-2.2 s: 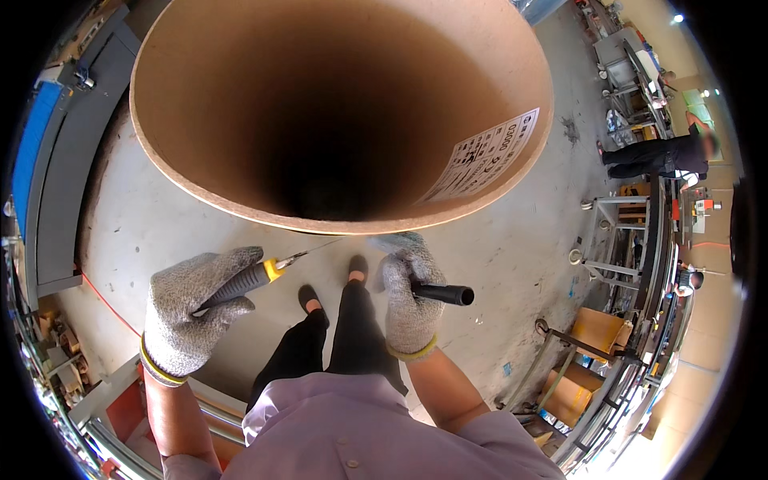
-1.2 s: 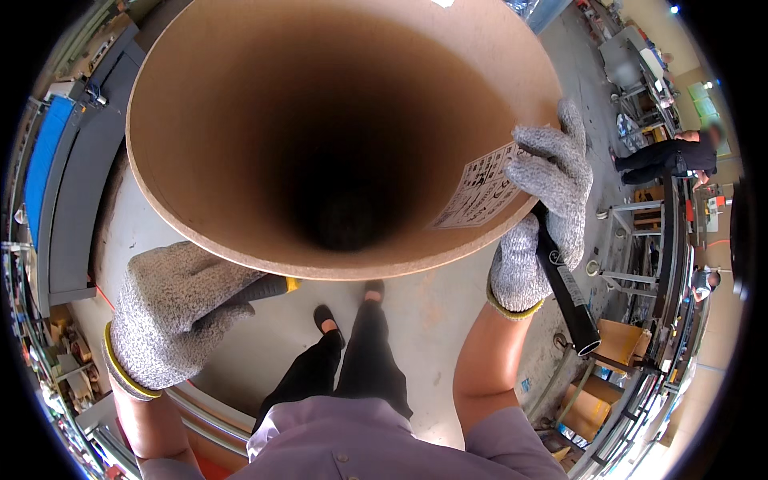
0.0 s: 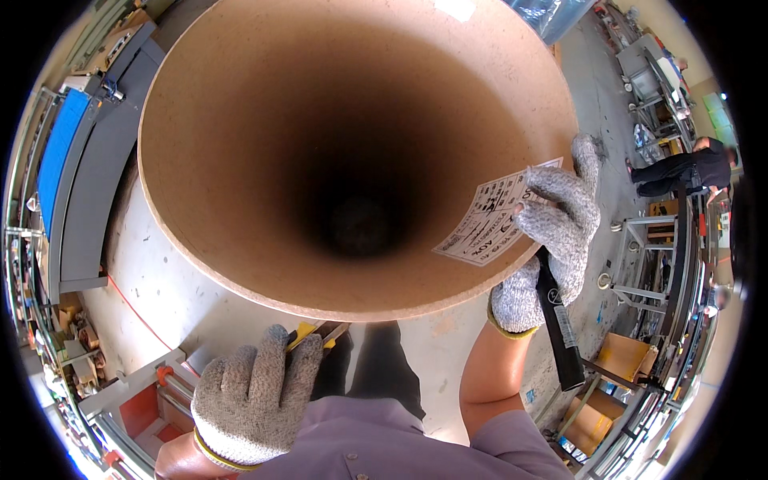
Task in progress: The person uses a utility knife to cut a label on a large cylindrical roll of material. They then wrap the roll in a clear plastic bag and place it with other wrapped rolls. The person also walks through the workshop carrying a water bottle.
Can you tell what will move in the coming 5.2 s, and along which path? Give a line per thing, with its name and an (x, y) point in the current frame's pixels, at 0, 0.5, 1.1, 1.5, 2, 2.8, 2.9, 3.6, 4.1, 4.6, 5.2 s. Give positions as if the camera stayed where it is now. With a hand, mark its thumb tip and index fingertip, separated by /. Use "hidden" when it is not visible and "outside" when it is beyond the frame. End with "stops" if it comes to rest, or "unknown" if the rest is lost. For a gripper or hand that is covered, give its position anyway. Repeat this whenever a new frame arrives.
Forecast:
yellow and black utility knife: (308, 335) (309, 334) (310, 336) (309, 339) (321, 341) stops
left hand: (286, 375)/(300, 343) (292, 369)/(301, 337) (286, 370)/(301, 336) (286, 371)/(298, 335) (298, 376)/(310, 339) (297, 373)/(309, 335) (297, 373)/(309, 336) (293, 379)/(306, 345) (292, 381)/(306, 345) (301, 381)/(307, 340) (292, 381)/(308, 344)
right hand: (504, 234)/(511, 213) (506, 232)/(506, 200) (500, 235)/(509, 201) (496, 253)/(513, 202) (496, 247)/(513, 203) (497, 231)/(516, 206) (499, 229)/(516, 206) (499, 215)/(502, 212) (499, 219)/(502, 212) (513, 214)/(515, 204) (505, 217)/(515, 205)

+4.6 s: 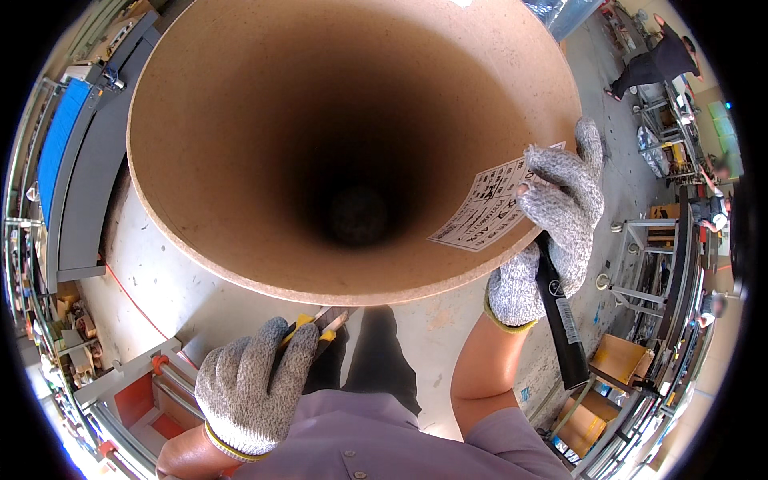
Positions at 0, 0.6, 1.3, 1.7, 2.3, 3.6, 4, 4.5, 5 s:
large dark material roll with cardboard core: (354, 150) (353, 151) (355, 149) (354, 149) (354, 151) (354, 149) (353, 149) (362, 126) (378, 164)
yellow and black utility knife: (313, 329) (314, 330) (314, 330) (313, 329) (314, 330) (311, 330) (312, 330) (333, 346) (152, 283)
black marker pen: (562, 316) (563, 313) (562, 315) (561, 316) (562, 317) (559, 315) (559, 314) (561, 307) (695, 370)
left hand: (290, 372)/(297, 328) (281, 371)/(297, 333) (283, 369)/(299, 330) (282, 370)/(297, 330) (285, 371)/(298, 330) (284, 369)/(298, 330) (280, 373)/(295, 334) (300, 379)/(320, 346) (157, 302)/(136, 280)
right hand: (515, 202)/(518, 191) (506, 204)/(518, 191) (506, 206)/(506, 194) (504, 209)/(508, 195) (516, 200)/(521, 191) (515, 211)/(518, 195) (514, 208)/(515, 192) (503, 246)/(505, 205) (702, 247)/(673, 168)

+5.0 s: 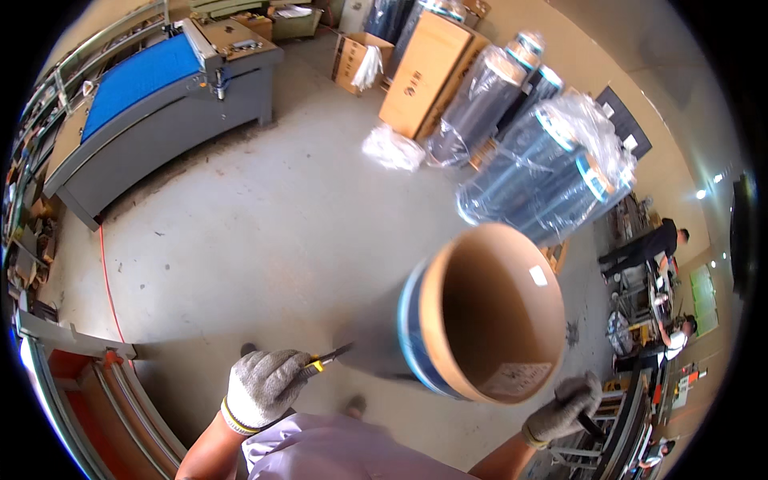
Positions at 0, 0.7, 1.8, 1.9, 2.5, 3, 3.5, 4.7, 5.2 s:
large dark material roll with cardboard core: (438, 322) (438, 322) (438, 322) (438, 322) (438, 322) (438, 322) (438, 322) (438, 322) (450, 292)
yellow and black utility knife: (314, 367) (206, 144) (297, 62) (307, 66) (207, 235) (130, 472) hidden hidden hidden
black marker pen: (588, 424) (317, 123) (314, 52) (308, 62) (200, 233) (148, 464) hidden (385, 469) (507, 405)
left hand: (302, 379)/(302, 360) (197, 153)/(209, 147) (289, 65)/(300, 66) (295, 69)/(309, 69) (210, 204)/(217, 216) (244, 401)/(262, 422) outside (341, 463)/(360, 454) (465, 364)/(462, 362)
right hand: (587, 392)/(584, 373) (312, 126)/(312, 129) (311, 47)/(310, 54) (307, 55)/(307, 64) (212, 213)/(216, 229) (136, 466)/(137, 463) unknown

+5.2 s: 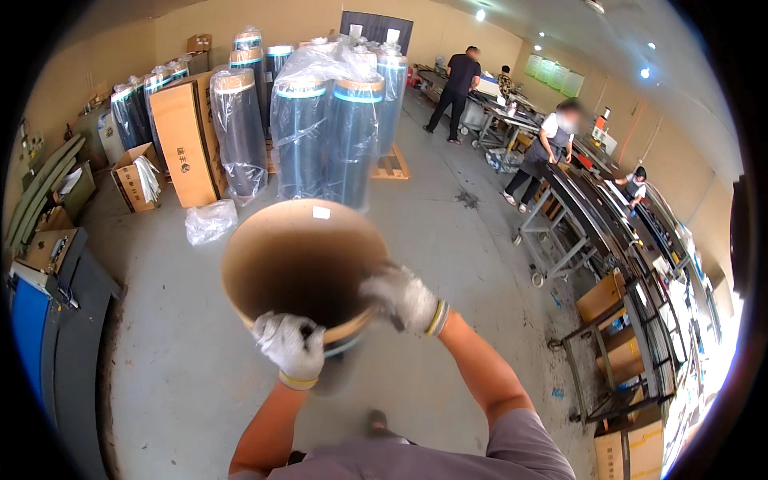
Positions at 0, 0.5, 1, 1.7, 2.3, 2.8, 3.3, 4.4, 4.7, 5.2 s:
large dark material roll with cardboard core: (310, 282) (311, 255) (314, 255) (314, 255) (314, 255) (314, 255) (314, 255) (304, 178) (298, 161) (271, 155)
black marker pen: (394, 318) (285, 261) (310, 307) (311, 308) (324, 315) (305, 334) (327, 304) (353, 146) (338, 130) hidden
left hand: (311, 327)/(307, 327) (240, 218)/(232, 215) (272, 397)/(265, 384) (285, 412)/(281, 403) (289, 403)/(288, 395) (284, 370)/(288, 366) (302, 344)/(297, 332) (305, 147)/(303, 143) (289, 122)/(286, 127) (263, 118)/(261, 124)
right hand: (374, 304)/(366, 287) (289, 271)/(275, 259) (289, 293)/(281, 275) (299, 298)/(291, 291) (310, 310)/(305, 303) (295, 343)/(293, 338) (314, 311)/(315, 311) (352, 148)/(346, 141) (337, 131)/(332, 125) (325, 111)/(320, 105)

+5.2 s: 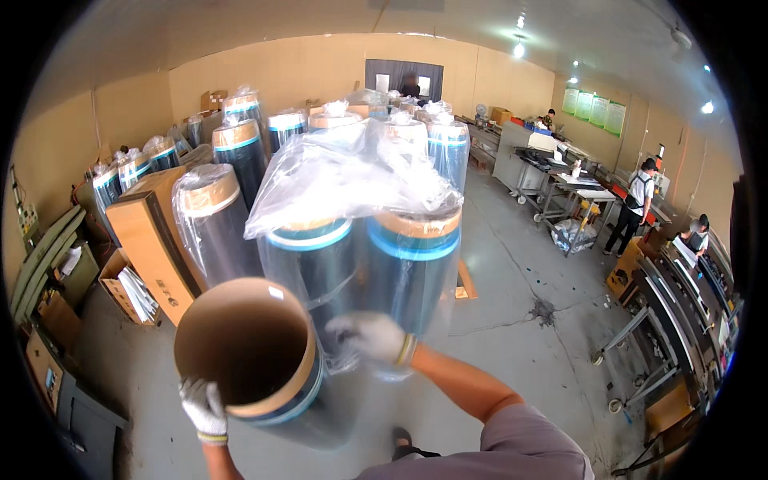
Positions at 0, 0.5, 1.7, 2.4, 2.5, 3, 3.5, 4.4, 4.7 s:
large clear plastic bag: (348, 178) (378, 176) (228, 154) (207, 231) (212, 239) (231, 272) (245, 267) (225, 279) (213, 263)
left hand: (212, 385)/(214, 394) (339, 248)/(356, 208) (164, 164)/(161, 156) (207, 243)/(211, 252) (224, 271)/(223, 269) (220, 296)/(208, 295) (193, 321)/(186, 318) (188, 311)/(182, 306) (176, 319)/(166, 314)
right hand: (349, 346)/(337, 328) (431, 241)/(424, 233) (384, 198)/(384, 173) (260, 269)/(248, 263) (264, 256)/(258, 244) (258, 255)/(262, 252) (267, 293)/(270, 293) (267, 256)/(264, 257) (251, 235)/(248, 231)

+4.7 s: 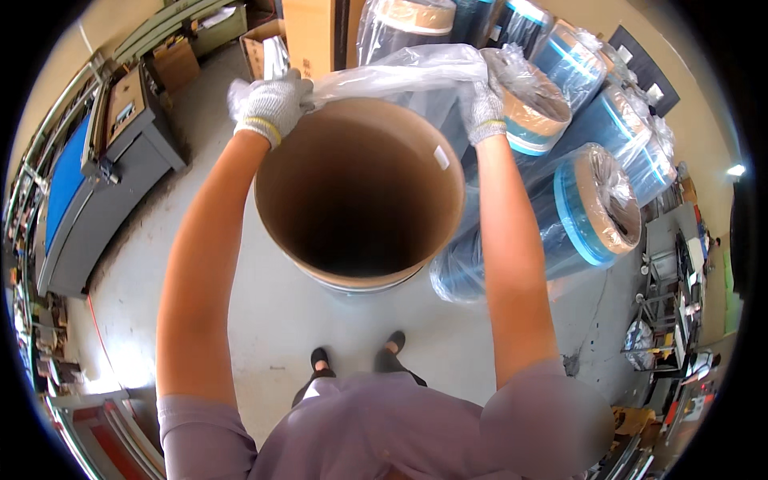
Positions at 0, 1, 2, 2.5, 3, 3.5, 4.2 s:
large clear plastic bag: (390, 74) (354, 212) (363, 225) (348, 220) (348, 213) (334, 192) (338, 178)
left hand: (306, 104)/(296, 94) (297, 272)/(296, 260) (317, 301)/(298, 288) (309, 295)/(298, 285) (269, 255)/(265, 242) (314, 318)/(313, 316) (298, 317)/(296, 314)
right hand: (455, 77)/(453, 71) (416, 279)/(421, 267) (462, 269)/(474, 246) (455, 238)/(456, 236) (405, 274)/(419, 264) (431, 239)/(430, 236) (402, 269)/(409, 248)

